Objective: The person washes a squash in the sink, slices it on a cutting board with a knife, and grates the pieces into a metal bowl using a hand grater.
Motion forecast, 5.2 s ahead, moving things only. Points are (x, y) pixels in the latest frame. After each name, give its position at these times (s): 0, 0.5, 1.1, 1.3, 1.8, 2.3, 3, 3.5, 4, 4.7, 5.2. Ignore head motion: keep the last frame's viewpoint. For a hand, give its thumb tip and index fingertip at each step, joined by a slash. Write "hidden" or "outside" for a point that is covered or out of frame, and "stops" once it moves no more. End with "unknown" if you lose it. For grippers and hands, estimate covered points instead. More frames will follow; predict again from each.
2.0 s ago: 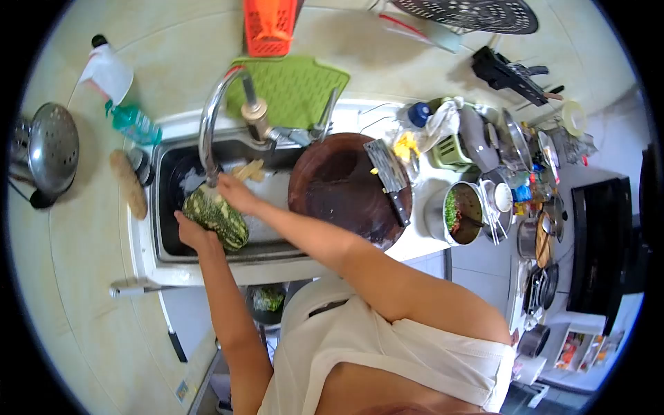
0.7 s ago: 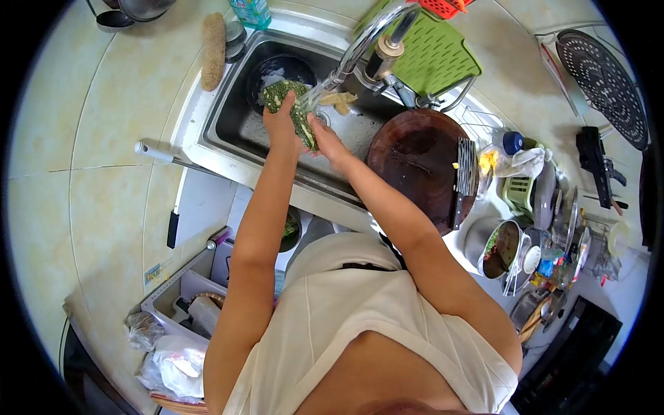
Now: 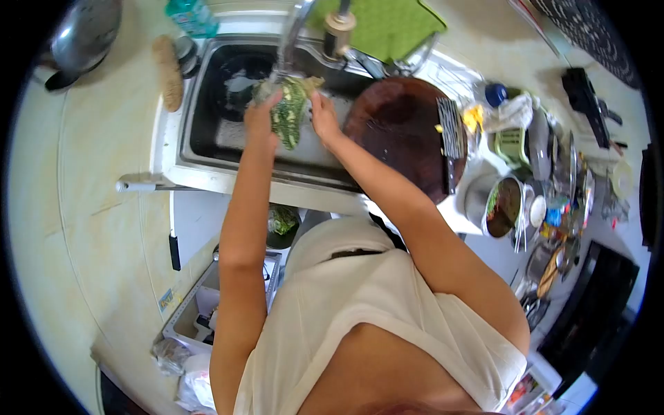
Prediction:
green striped squash: (284, 110) (288, 102) (313, 103) (335, 102) (426, 129) (437, 149) (438, 147) (440, 147) (454, 143) (451, 134) (444, 115)
cleaver with black handle: (449, 137) (449, 137) (449, 137) (453, 135) (465, 146) (458, 166) (445, 170) (428, 152) (463, 149) (456, 156) (443, 147)
chrome faucet lever: (363, 60) (346, 63) (341, 68) stops
left hand: (277, 93)/(274, 89) (292, 112)/(284, 99) (320, 130)/(312, 118) (350, 138)/(340, 123) (411, 170)/(424, 155) (421, 178)/(428, 162) (428, 180)/(431, 165) (433, 175)/(433, 161) (448, 143)/(444, 135) (447, 126)/(437, 120) (439, 97)/(433, 100)
right hand: (315, 92)/(317, 92) (328, 67)/(342, 67) (407, 128)/(421, 110) (442, 167)/(458, 154) (469, 180)/(477, 174) (470, 217)/(474, 213) (453, 220)/(461, 220) (436, 199)/(445, 197) (476, 195)/(484, 196) (464, 184)/(472, 184) (452, 164)/(460, 165)

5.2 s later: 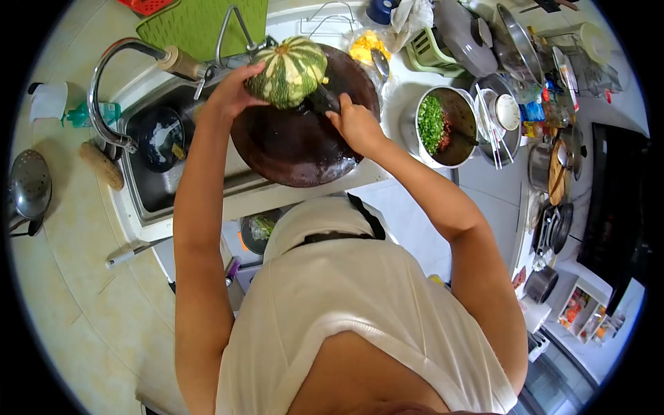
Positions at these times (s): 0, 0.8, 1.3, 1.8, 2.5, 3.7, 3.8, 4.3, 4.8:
green striped squash: (287, 73) (270, 103) (286, 84) (282, 99) (282, 100) (296, 79) (293, 77) (293, 78) (286, 121)
cleaver with black handle: (322, 100) (291, 86) (322, 78) (329, 110) (301, 112) (318, 102) (315, 101) (308, 107) (306, 131)
left hand: (263, 62)/(272, 65) (249, 103)/(254, 92) (279, 95)/(275, 86) (296, 127)/(287, 113) (294, 131)/(287, 118) (282, 70)/(290, 71) (279, 65)/(286, 66) (282, 65)/(288, 66) (275, 100)/(282, 100)
right hand: (330, 115)/(345, 108) (318, 125)/(330, 118) (341, 117)/(352, 114) (363, 159)/(376, 153) (332, 150)/(345, 145) (330, 122)/(347, 118) (326, 119)/(342, 115) (318, 125)/(332, 120) (307, 142)/(319, 134)

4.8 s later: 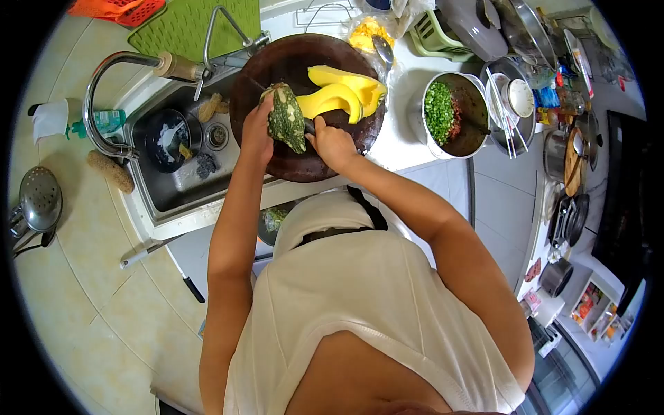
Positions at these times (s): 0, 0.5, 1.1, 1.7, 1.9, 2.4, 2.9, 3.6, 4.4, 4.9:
green striped squash: (286, 117) (282, 53) (288, 53) stops
curved squash slice: (332, 102) (332, 102) (328, 112) (311, 128) (293, 147) (325, 167) (357, 177) (386, 186) (369, 154) (367, 141)
cleaver with black handle: (308, 126) (305, 128) (374, 112) (321, 42) (321, 42) (331, 47) stops
left hand: (270, 98)/(279, 97) (294, 75)/(285, 65) (299, 94)/(280, 63) (309, 150)/(291, 137) (297, 168)/(282, 162) (282, 169)/(318, 166) (329, 199)/(335, 198) (290, 194)/(279, 190) outside/(91, 15) unknown
right hand: (309, 137)/(321, 128) (335, 159)/(347, 151) (405, 170)/(418, 160) (359, 69)/(356, 51) (362, 69)/(357, 55) (317, 186)/(308, 152) (350, 186)/(330, 178) (382, 191)/(378, 180) (367, 168)/(367, 158) (363, 155)/(363, 145)

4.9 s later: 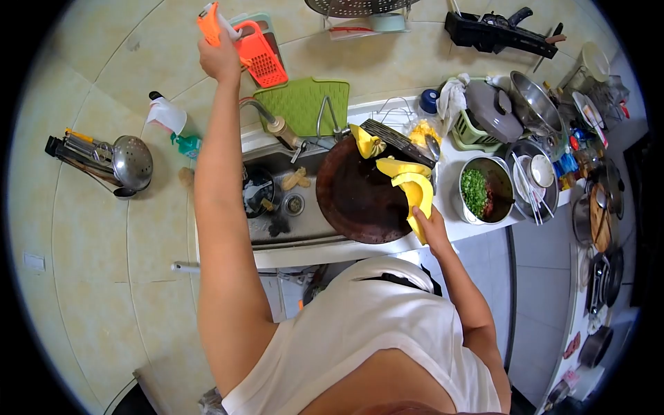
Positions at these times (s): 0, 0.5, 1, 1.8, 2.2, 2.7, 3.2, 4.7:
curved squash slice: (417, 200) (409, 199) (412, 197) (386, 165) (351, 162) (371, 174) (392, 221) (524, 317)
orange plastic hand grater: (260, 55) (260, 55) (262, 64) (293, 85) (337, 135) (360, 147) (378, 188) (526, 300)
orange peeler: (212, 27) (210, 45) (220, 52) (247, 50) (312, 90) (208, 21) (232, 54) (263, 63)
left hand: (223, 31)/(214, 39) (226, 46)/(222, 48) (235, 49)/(232, 52) (265, 54)/(259, 57) (327, 102)/(319, 102) (221, 25)/(211, 34) (251, 59)/(235, 45) (535, 137)/(532, 124)
right hand: (414, 208)/(414, 205) (407, 207)/(406, 204) (410, 205)/(410, 204) (383, 177)/(377, 162) (352, 166)/(339, 165) (368, 179)/(362, 175) (393, 234)/(394, 222) (523, 319)/(524, 313)

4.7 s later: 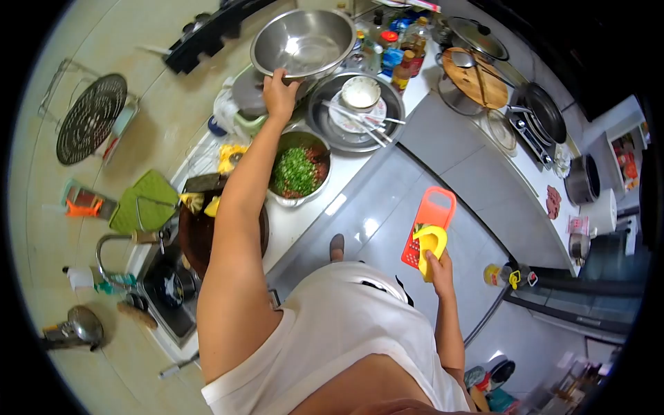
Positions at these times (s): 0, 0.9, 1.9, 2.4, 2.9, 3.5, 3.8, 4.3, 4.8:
curved squash slice: (431, 248) (307, 263) (184, 255) (198, 255) (198, 279) (197, 276) (198, 277) (200, 280) (197, 261)
orange plastic hand grater: (428, 225) (283, 249) (196, 286) (206, 278) (206, 279) (210, 275) stops
stainless steel mixing bowl: (303, 44) (200, 263) stops
left hand: (298, 81)/(285, 73) (224, 295)/(214, 295) (181, 299)/(189, 297) (211, 291)/(214, 293) stops
right hand: (429, 252)/(430, 243) (305, 270)/(304, 263) (184, 264)/(199, 259) (214, 257)/(192, 242) (218, 277)/(193, 282) (214, 274)/(189, 275) (219, 278)/(191, 276) (217, 284)/(193, 276) (209, 262)/(192, 255)

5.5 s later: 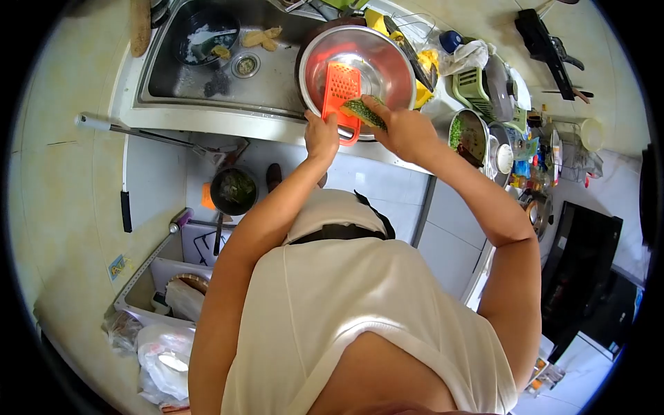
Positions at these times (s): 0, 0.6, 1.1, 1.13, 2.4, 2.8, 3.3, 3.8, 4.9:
curved squash slice: (363, 113) (357, 73) (354, 72) (357, 79) (363, 82) (363, 78) (361, 96) (362, 110) (354, 75)
right hand: (373, 129)/(366, 96) (365, 87)/(360, 65) (358, 87)/(358, 66) (362, 94)/(359, 72) (363, 93)/(363, 75) (365, 88)/(362, 72) (359, 109)/(365, 94) (361, 113)/(364, 101) (353, 84)/(357, 75)

